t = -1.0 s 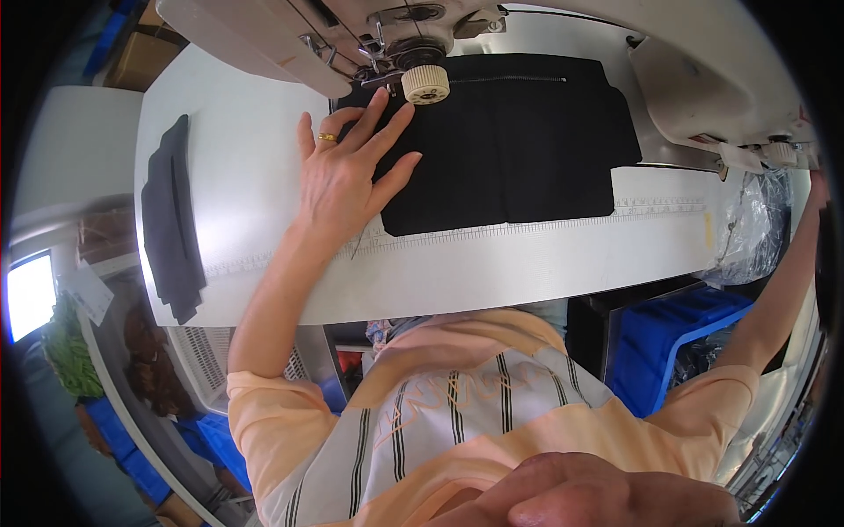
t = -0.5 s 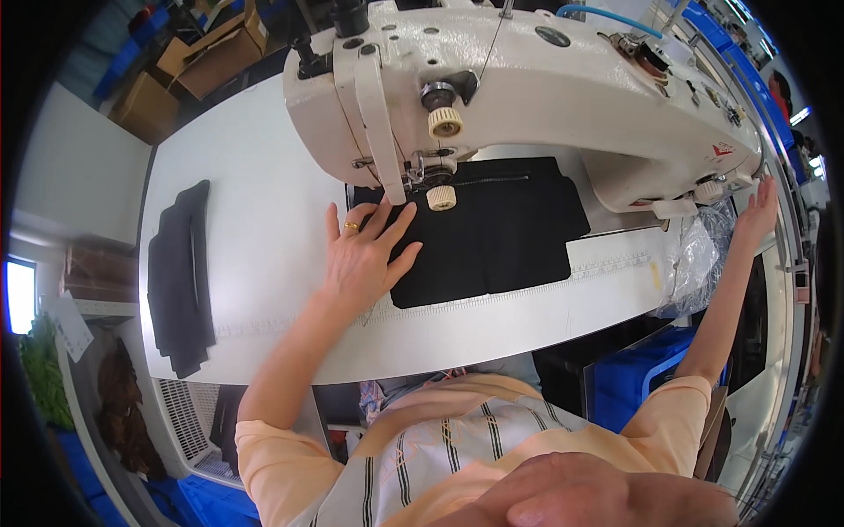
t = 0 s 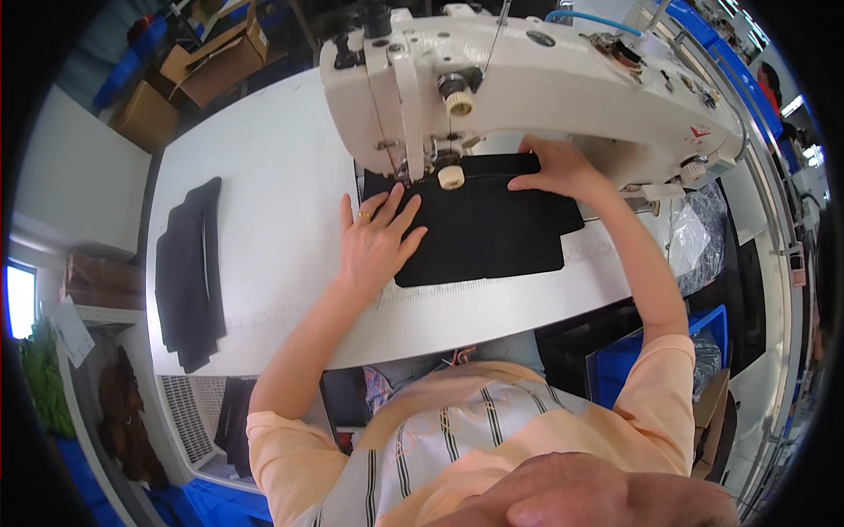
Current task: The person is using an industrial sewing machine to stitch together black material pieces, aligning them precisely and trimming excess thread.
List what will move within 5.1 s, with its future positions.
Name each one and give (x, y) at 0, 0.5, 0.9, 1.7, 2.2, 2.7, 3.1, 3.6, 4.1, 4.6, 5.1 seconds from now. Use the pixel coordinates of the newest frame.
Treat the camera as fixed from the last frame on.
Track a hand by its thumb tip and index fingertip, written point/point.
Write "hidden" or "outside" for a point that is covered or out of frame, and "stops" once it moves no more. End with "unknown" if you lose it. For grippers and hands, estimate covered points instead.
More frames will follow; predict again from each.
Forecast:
black fabric panel with zipper: (477, 221) (469, 350) (491, 362) (476, 356) (468, 354) (470, 356) (467, 356) (450, 351) (430, 351) (446, 374) (414, 385)
metal thread snips: hidden hidden hidden (612, 338) (512, 309) (512, 307) (508, 309) (521, 304) (465, 288) (456, 320) (431, 309)
left hand: (418, 228)/(414, 195) (476, 345)/(500, 302) (469, 364)/(490, 351) (445, 317)/(447, 294) (455, 294)/(462, 265) (465, 298)/(477, 274) (466, 297)/(475, 272) (451, 311)/(445, 296) (399, 305)/(400, 304) (413, 387)/(423, 384) (390, 401)/(399, 399)
right hand: (514, 183)/(525, 149) (527, 396)/(517, 396) (579, 311)/(580, 304) (604, 348)/(588, 328) (509, 321)/(517, 298) (509, 318)/(514, 299) (505, 316)/(511, 301) (493, 322)/(492, 315) (456, 308)/(470, 303) (453, 334)/(456, 315) (442, 321)/(434, 299)

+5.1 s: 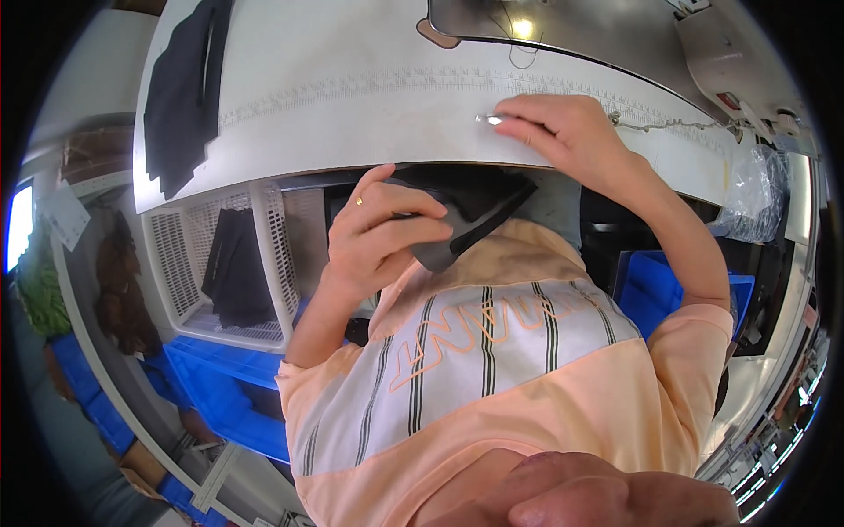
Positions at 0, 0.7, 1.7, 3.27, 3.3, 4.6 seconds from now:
black fabric panel with zipper: (464, 208) (484, 129) (497, 139) (508, 143) (506, 143) (403, 112)
left hand: (425, 227)/(441, 223) (366, 75)/(376, 53) (399, 88)/(391, 49) (447, 94)/(441, 66) (439, 93)/(433, 68) (410, 131)/(411, 98)
right hand: (510, 137)/(505, 109) (563, 63)/(561, 64) (554, 70)/(544, 63) (481, 89)/(498, 98) (486, 94)/(503, 100) (510, 172)/(500, 127)

